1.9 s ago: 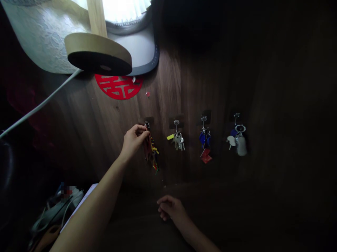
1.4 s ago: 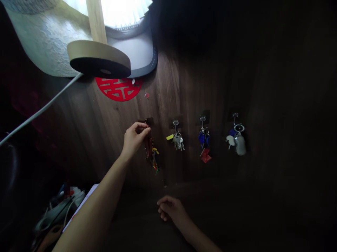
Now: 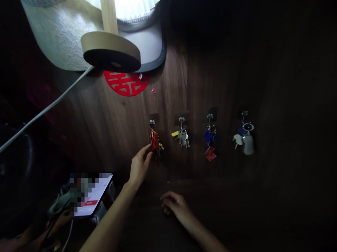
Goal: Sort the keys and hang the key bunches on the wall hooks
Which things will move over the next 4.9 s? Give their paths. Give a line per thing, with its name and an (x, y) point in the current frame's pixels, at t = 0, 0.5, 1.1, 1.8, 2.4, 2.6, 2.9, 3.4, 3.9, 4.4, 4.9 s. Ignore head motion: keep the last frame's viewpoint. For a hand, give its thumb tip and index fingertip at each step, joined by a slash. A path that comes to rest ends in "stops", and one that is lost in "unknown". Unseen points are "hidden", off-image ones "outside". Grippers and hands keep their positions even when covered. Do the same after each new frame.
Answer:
key bunch with multicolored braided cord: (156, 145) (156, 145) (156, 145) (156, 145) (156, 145) (156, 145) (156, 145) (153, 144) (155, 152) (156, 142) (148, 213)
left hand: (151, 153)/(152, 144) (152, 186)/(156, 186) (163, 220)/(160, 233) (111, 209)/(120, 176) (119, 209)/(126, 175) (129, 194)/(135, 172) (157, 141)/(148, 136) (158, 140)/(157, 142) (155, 133)/(161, 135) (159, 126)/(161, 129) (161, 194)/(161, 193)
right hand: (162, 198)/(161, 200) (161, 198)/(160, 201) (172, 189)/(169, 191) (213, 188)/(204, 165) (205, 188)/(196, 165) (184, 192)/(176, 172) (174, 191)/(166, 189) (167, 133)/(155, 122) (167, 127)/(156, 121) (162, 131)/(154, 126) (199, 143)/(190, 134)

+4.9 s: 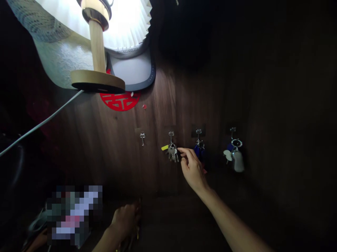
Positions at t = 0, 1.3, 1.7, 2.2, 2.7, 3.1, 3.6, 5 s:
key bunch with multicolored braided cord: (133, 235) hidden (136, 222) stops
silver keys with yellow tag: (172, 152) (170, 144) (168, 209) (163, 212) stops
key bunch with red tag: (201, 153) (201, 153) (201, 153) (203, 160) (202, 154) (207, 164) (171, 210) (171, 210)
left hand: (146, 213)/(146, 211) (180, 141)/(182, 148) (179, 212)/(176, 214) (204, 159)/(198, 153) (217, 152)/(211, 156) (220, 146)/(217, 153) (206, 202)/(203, 188) (259, 154)/(251, 154)
right hand: (185, 159)/(177, 150) (182, 144)/(173, 136) (198, 147)/(184, 136) (212, 159)/(204, 150) (222, 146)/(206, 137) (218, 145)/(204, 135) (246, 162)/(243, 149) (254, 140)/(236, 132)

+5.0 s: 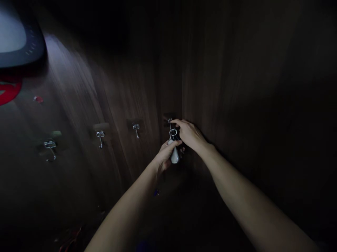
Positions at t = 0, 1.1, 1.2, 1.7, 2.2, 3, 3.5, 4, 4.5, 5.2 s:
key bunch with multicolored braided cord: (71, 239) (71, 239) (71, 239) (71, 239) (71, 239) (71, 239) (71, 239) outside outside outside
keyring with silver oval fob and Mickey charm: (174, 150) outside outside stops
left hand: (183, 141)/(179, 142) outside/(126, 229) outside/(118, 244) outside outside outside outside outside outside outside
right hand: (182, 129)/(170, 122) (151, 223)/(136, 221) outside outside outside (98, 227)/outside (87, 238)/(90, 235) outside outside outside

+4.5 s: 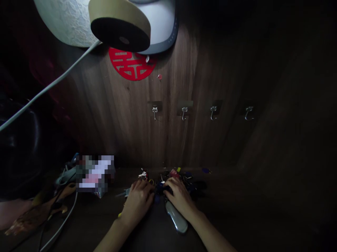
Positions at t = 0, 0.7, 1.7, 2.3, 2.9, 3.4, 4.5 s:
small blue fob on a ring: (206, 170) (206, 170) (206, 170) (206, 170) (206, 170) (205, 172) (163, 193)
key bunch with blue fobs and black-headed key: (161, 190) (164, 187) (160, 182) (157, 209) (160, 211) stops
left hand: (151, 194)/(155, 191) (160, 193)/(158, 194) (155, 178)/(160, 175) (165, 201)/(156, 214) (159, 188)/(154, 200) (157, 184)/(153, 194) (163, 183)/(164, 183)
right hand: (167, 191)/(163, 189) (173, 185)/(171, 187) (169, 179)/(164, 174) (184, 170)/(180, 170) (214, 157)/(211, 158) (210, 170)/(208, 172) (166, 185)/(165, 187)

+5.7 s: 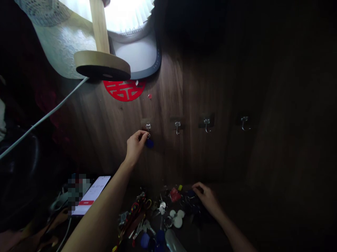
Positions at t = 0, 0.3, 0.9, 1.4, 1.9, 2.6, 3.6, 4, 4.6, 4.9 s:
key bunch with multicolored braided cord: (134, 214) (134, 214) (134, 214) (134, 214) (123, 214) (126, 218) stops
blue fob with small key: hidden hidden hidden hidden (189, 194) (191, 190) (165, 215) (163, 217) (168, 221) (165, 220)
left hand: (148, 134)/(149, 136) (148, 137)/(149, 136) (151, 178)/(153, 177) (152, 210)/(157, 210) (146, 208)/(151, 206) (153, 208)/(158, 206) (157, 202)/(158, 208) (158, 202)/(156, 211) (162, 207)/(165, 206) (156, 200)/(155, 206)
right hand: (194, 187)/(192, 190) (194, 188)/(193, 190) (194, 188)/(192, 190) (192, 188)/(190, 191) (192, 187)/(189, 189) (190, 182)/(192, 186) (168, 202)/(168, 205) (161, 212)/(159, 212) (165, 206)/(163, 216) (162, 210)/(160, 219)

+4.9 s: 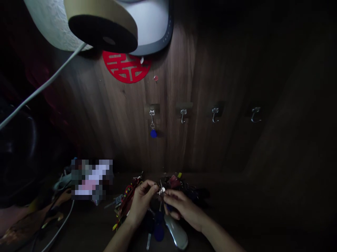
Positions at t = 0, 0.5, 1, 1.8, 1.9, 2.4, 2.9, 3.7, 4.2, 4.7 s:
blue fob with small key: (167, 204) (154, 168) (160, 141) (160, 136) (159, 137) (153, 142) stops
left hand: (158, 185)/(156, 191) (150, 154)/(148, 158) (153, 128)/(152, 128) (154, 128)/(152, 126) (153, 130)/(151, 128) (150, 159)/(150, 157) (151, 187)/(153, 185) (165, 214)/(170, 215) (164, 208)/(162, 216) (164, 207)/(161, 217)
right hand: (164, 195)/(161, 203) (170, 187)/(167, 194) (173, 185)/(171, 191) (173, 187)/(170, 192) (173, 187)/(170, 192) (172, 187)/(169, 193) (172, 187)/(170, 192) (189, 182)/(183, 180) (199, 180)/(194, 179) (183, 186)/(181, 189)

